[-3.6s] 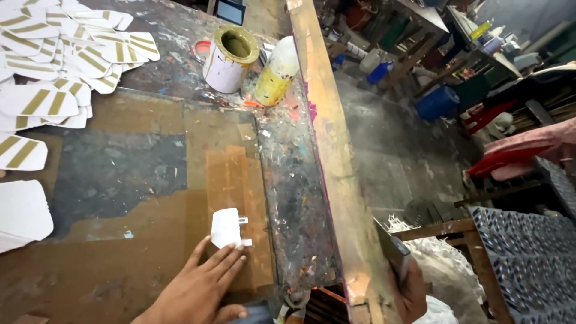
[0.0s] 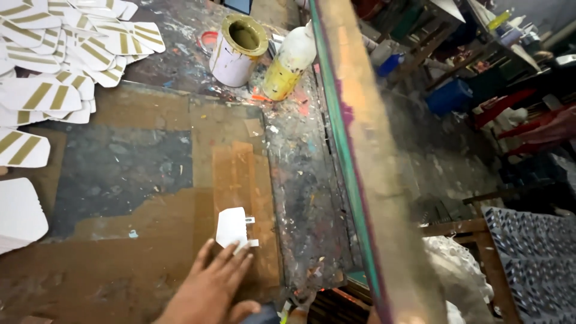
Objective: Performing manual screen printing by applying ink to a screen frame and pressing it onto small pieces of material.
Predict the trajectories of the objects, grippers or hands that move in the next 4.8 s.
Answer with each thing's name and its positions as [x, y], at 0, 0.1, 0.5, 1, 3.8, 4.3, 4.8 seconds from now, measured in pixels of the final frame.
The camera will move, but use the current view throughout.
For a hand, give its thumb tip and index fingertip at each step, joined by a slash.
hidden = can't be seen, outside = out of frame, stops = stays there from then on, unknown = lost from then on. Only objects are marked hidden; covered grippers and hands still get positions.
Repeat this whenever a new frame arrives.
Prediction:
wooden screen printing frame with green mesh: hidden [322, 164] [224, 200] [221, 202] hidden hidden hidden
small metal squeegee: hidden [389, 251] [311, 224] [232, 290] hidden hidden hidden
small white material piece: hidden hidden hidden hidden [104, 196] [226, 220] [229, 229]
left hand: [257, 303]/[243, 245] [240, 287]/[223, 231] [92, 255]/[79, 232] [116, 265]/[80, 241] [125, 231]/[127, 213] [253, 280]/[241, 230] [249, 302]/[237, 241]

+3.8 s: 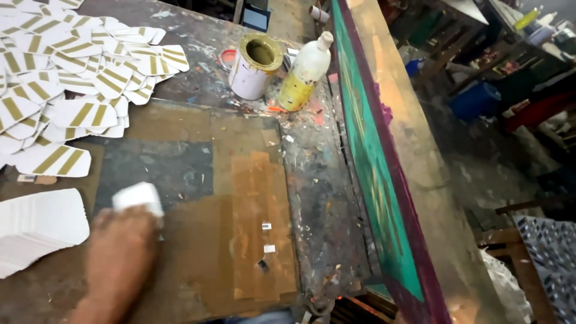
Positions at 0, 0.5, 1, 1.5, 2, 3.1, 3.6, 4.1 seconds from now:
wooden screen printing frame with green mesh: hidden hidden hidden [236, 203] [225, 204] [224, 208] [280, 191] [328, 177]
small metal squeegee: hidden hidden hidden [281, 205] [353, 261] [271, 272] [332, 264] [393, 256]
small white material piece: [138, 200] [244, 223] [246, 230] hidden hidden hidden [238, 239] [245, 241]
left hand: [155, 231]/[156, 216] [269, 281]/[258, 234] [264, 299]/[253, 242] [93, 246]/[111, 229] [113, 252]/[120, 231] [111, 255]/[110, 234] [261, 290]/[253, 243] [239, 281]/[229, 223]

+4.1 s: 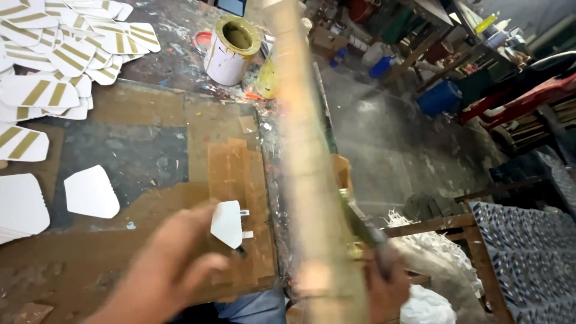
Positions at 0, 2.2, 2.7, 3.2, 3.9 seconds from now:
wooden screen printing frame with green mesh: [308, 162] hidden hidden [353, 163] [217, 194]
small metal squeegee: [369, 236] hidden hidden hidden [233, 248]
small white material piece: [227, 224] [205, 218] [34, 85] stops
small white material piece: [91, 193] [91, 193] [168, 206] [229, 220] hidden
left hand: [222, 264]/[210, 207] [200, 204]/[202, 195] [202, 249]/[178, 207] [250, 284]/[236, 232] [115, 248]/[76, 226]

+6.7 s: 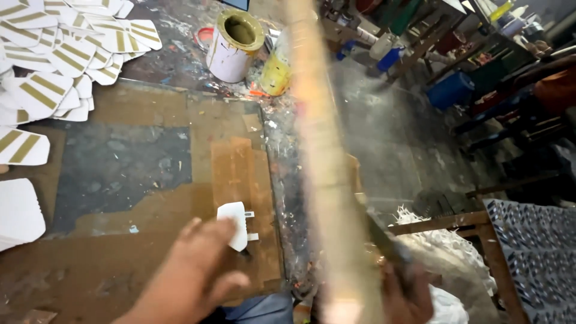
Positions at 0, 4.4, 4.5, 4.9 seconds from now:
wooden screen printing frame with green mesh: hidden hidden [340, 153] [214, 180]
small metal squeegee: hidden hidden [399, 235] [342, 228]
left hand: [237, 280]/[226, 225] [258, 291]/[248, 231] [256, 291]/[244, 234] [78, 233]/[86, 215]

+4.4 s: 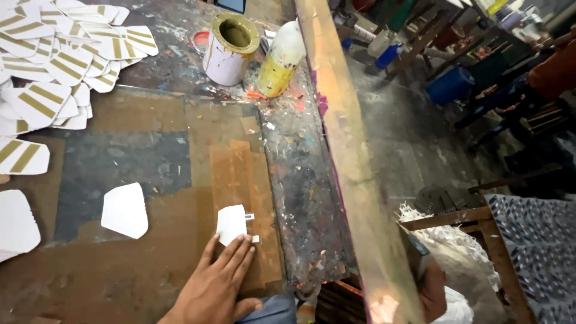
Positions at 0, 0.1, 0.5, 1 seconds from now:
wooden screen printing frame with green mesh: hidden [339, 159] [212, 193] [218, 198]
small metal squeegee: hidden [402, 241] [344, 235] [270, 226]
left hand: [261, 304]/[248, 243] [258, 305]/[244, 246] [76, 255]/[85, 234] [93, 256]/[82, 243]

